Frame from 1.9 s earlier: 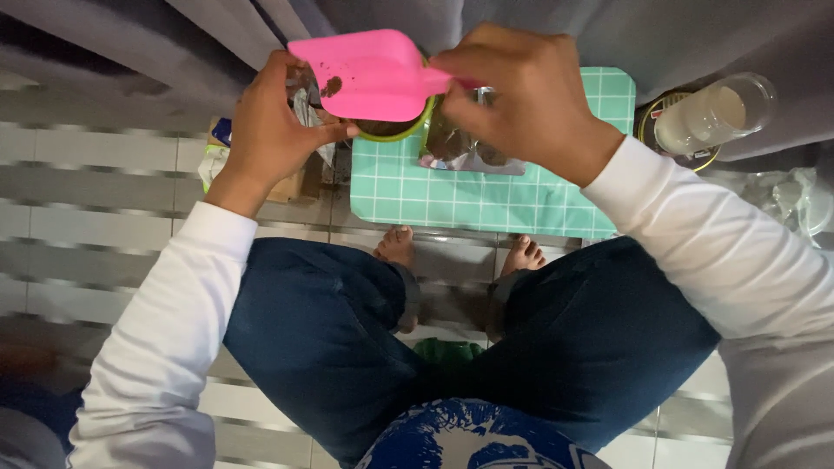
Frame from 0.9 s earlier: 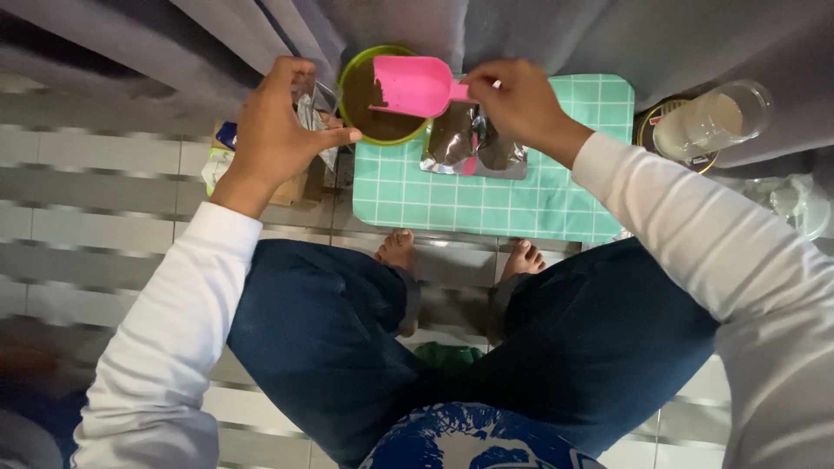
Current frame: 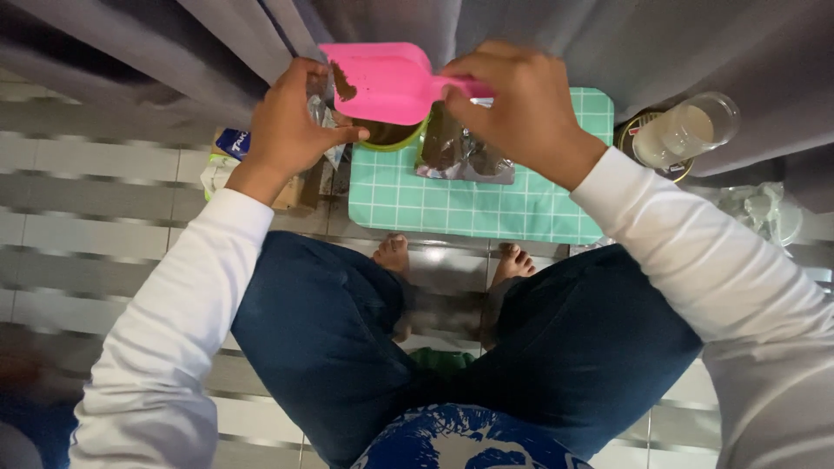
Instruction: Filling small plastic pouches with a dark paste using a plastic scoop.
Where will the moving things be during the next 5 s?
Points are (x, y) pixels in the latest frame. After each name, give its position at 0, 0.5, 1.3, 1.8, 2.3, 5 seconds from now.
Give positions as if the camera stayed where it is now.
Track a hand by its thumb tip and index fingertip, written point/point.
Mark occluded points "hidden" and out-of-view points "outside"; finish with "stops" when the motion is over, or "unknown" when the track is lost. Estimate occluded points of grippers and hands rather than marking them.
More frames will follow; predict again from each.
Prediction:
pink plastic scoop: (394, 83) (421, 36) (415, 76) (427, 41) (398, 50) hidden
small clear and silver plastic pouch: (325, 120) (327, 110) (327, 101) (326, 100) (327, 97) (327, 85)
left hand: (363, 141)/(324, 74) (360, 128)/(322, 62) (355, 117)/(317, 57) (352, 116)/(322, 56) (355, 114)/(324, 53) (359, 105)/(333, 47)
right hand: (456, 93)/(446, 74) (485, 49)/(474, 43) (456, 80)/(459, 84) (491, 35)/(503, 53) (454, 59)/(455, 42) unknown

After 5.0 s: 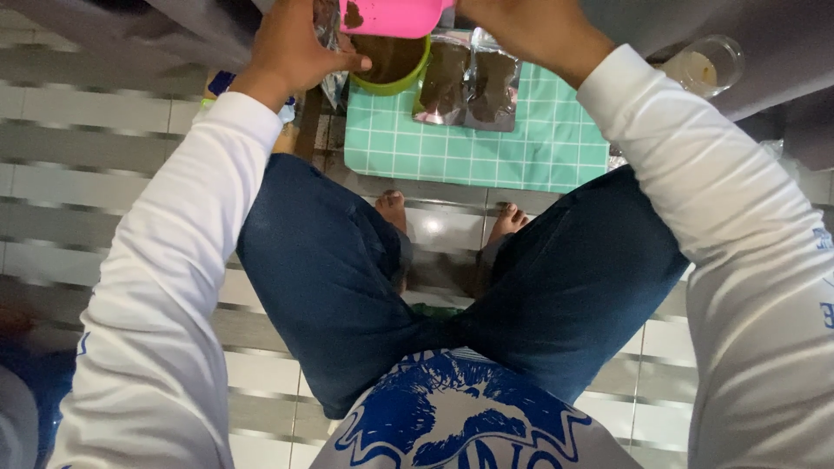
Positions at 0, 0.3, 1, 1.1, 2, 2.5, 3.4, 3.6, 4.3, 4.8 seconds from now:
pink plastic scoop: hidden hidden (414, 31) (418, 26) (425, 9) (426, 9) (428, 9) (426, 30) (431, 8) (401, 15)

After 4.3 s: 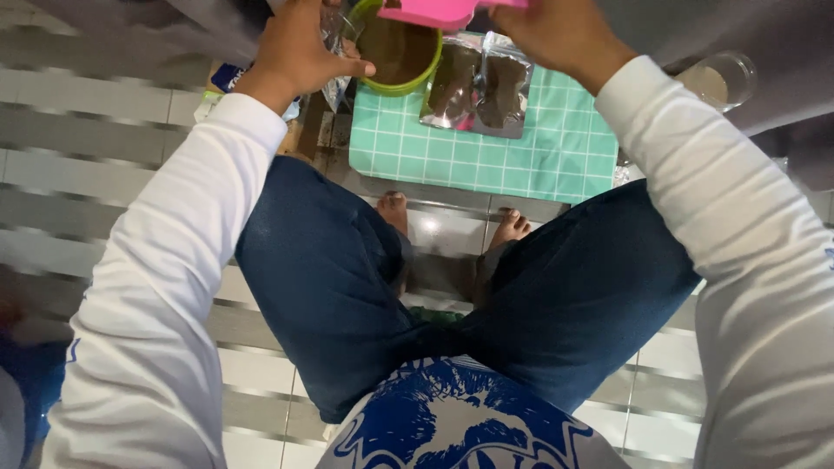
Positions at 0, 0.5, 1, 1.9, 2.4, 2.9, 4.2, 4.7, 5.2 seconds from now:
pink plastic scoop: (439, 8) (410, 14) (421, 7) (433, 20) (415, 9) hidden (431, 6) (404, 15) (428, 9)
right hand: (495, 9)/outside (471, 25)/(478, 2) (479, 2)/outside (484, 30)/(482, 8) (477, 3)/(487, 4) unknown

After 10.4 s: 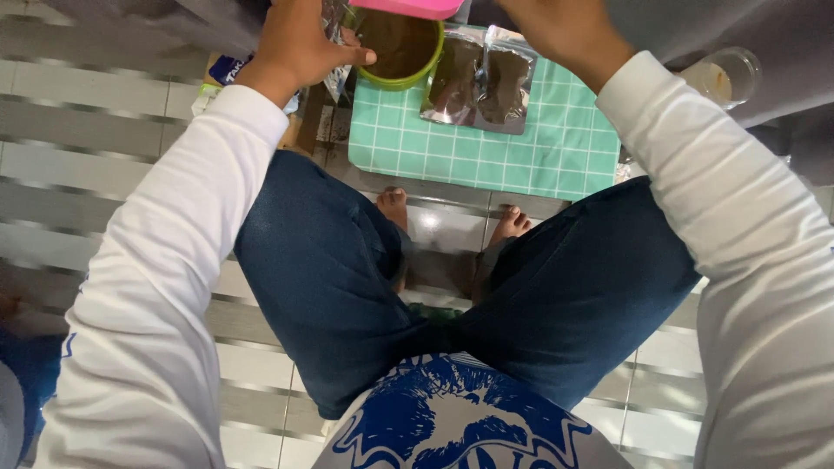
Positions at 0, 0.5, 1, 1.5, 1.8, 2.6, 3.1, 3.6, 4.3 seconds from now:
pink plastic scoop: hidden hidden (434, 10) (425, 26) (430, 5) (410, 13) (427, 24) (416, 22) (414, 13)
small clear and silver plastic pouch: (335, 36) (335, 39) (334, 35) (337, 38) (336, 38) (336, 42) (338, 51) (331, 57) (328, 66)
left hand: (366, 60)/(338, 1) (365, 63)/(343, 4) (364, 59)/(338, 12) (363, 63)/outside (361, 64)/outside (368, 66)/(337, 6) (362, 79)/(334, 10) (361, 93)/(335, 24) (362, 99)/(331, 28)

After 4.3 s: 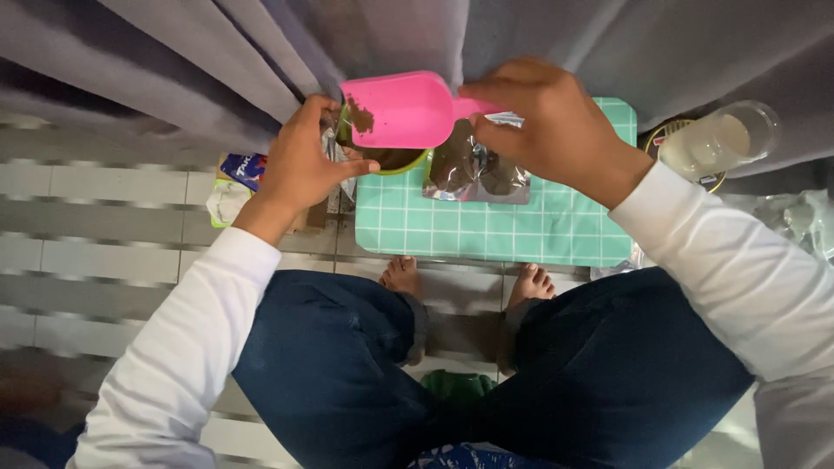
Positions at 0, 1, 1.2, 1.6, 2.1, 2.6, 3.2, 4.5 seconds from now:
pink plastic scoop: (414, 109) (419, 111) (414, 113) (432, 88) (406, 109) (440, 82) (420, 114) (426, 109)
right hand: (481, 121)/(459, 91) (466, 127)/(444, 107) (458, 126)/(437, 103) (489, 105)/(477, 77) (473, 115)/(457, 91) (500, 100)/(485, 75) (474, 129)/(453, 106) (476, 127)/(456, 101)

